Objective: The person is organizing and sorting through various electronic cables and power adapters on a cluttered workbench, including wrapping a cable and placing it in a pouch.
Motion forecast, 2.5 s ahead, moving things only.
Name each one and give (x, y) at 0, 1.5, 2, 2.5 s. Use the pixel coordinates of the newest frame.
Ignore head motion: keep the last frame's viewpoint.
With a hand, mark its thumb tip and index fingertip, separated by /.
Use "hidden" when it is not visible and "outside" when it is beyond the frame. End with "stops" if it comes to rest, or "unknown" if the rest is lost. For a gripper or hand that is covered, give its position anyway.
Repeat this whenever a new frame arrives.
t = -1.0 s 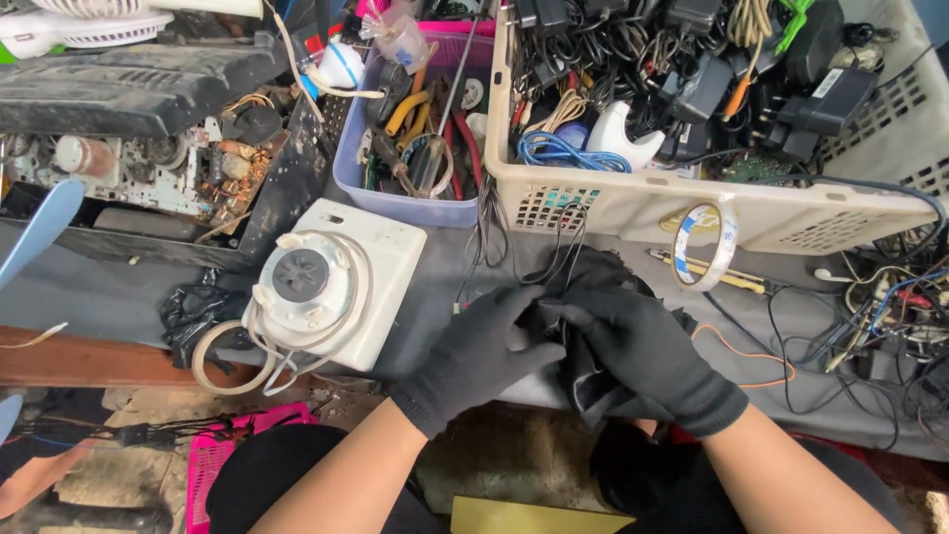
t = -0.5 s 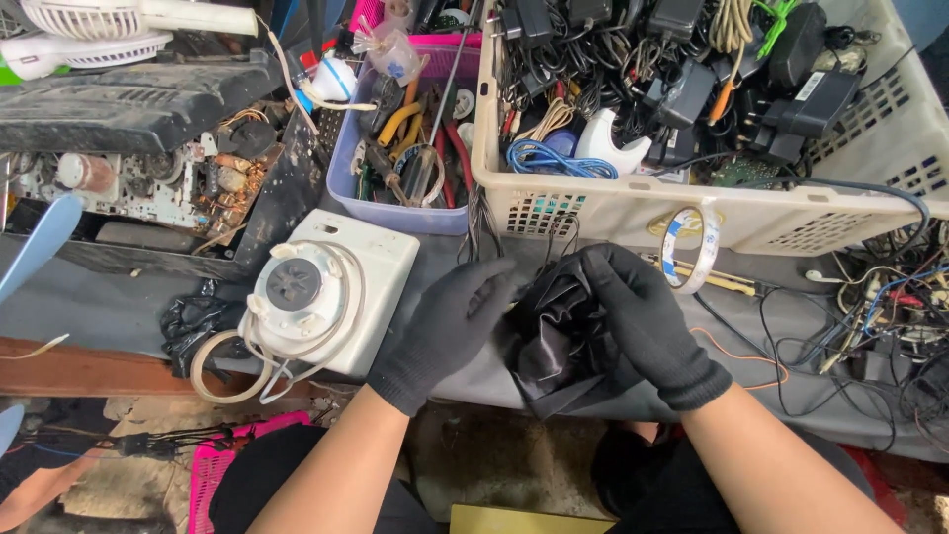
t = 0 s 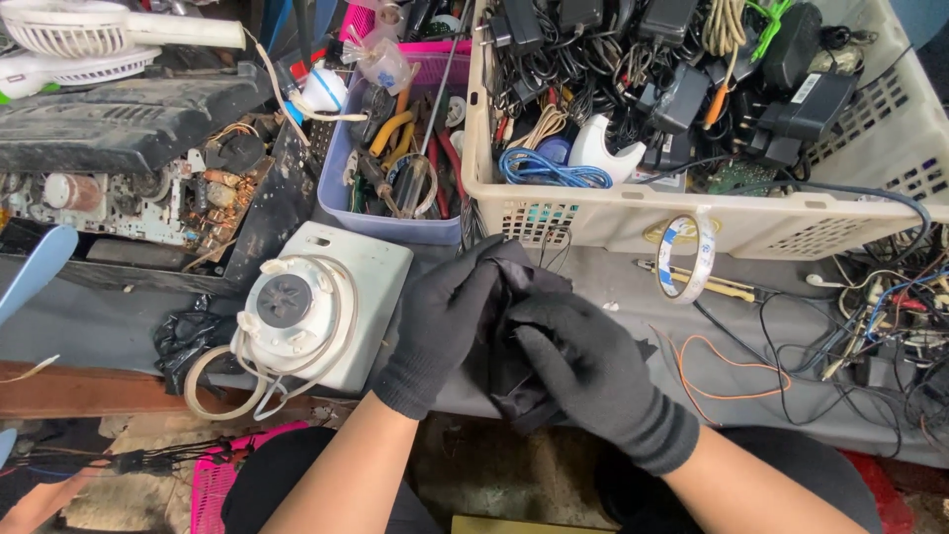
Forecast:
black cloth pouch: (522, 334) (567, 331) (552, 340) (541, 358)
black RCA cable: (472, 230) (459, 283) (462, 292) (467, 271)
left hand: (490, 263)/(497, 235) (459, 302)/(447, 283) (485, 286)/(486, 282) (511, 277)/(510, 285)
right hand: (528, 332)/(516, 315) (507, 361)/(519, 309) (552, 337)/(554, 332) (527, 353)/(533, 352)

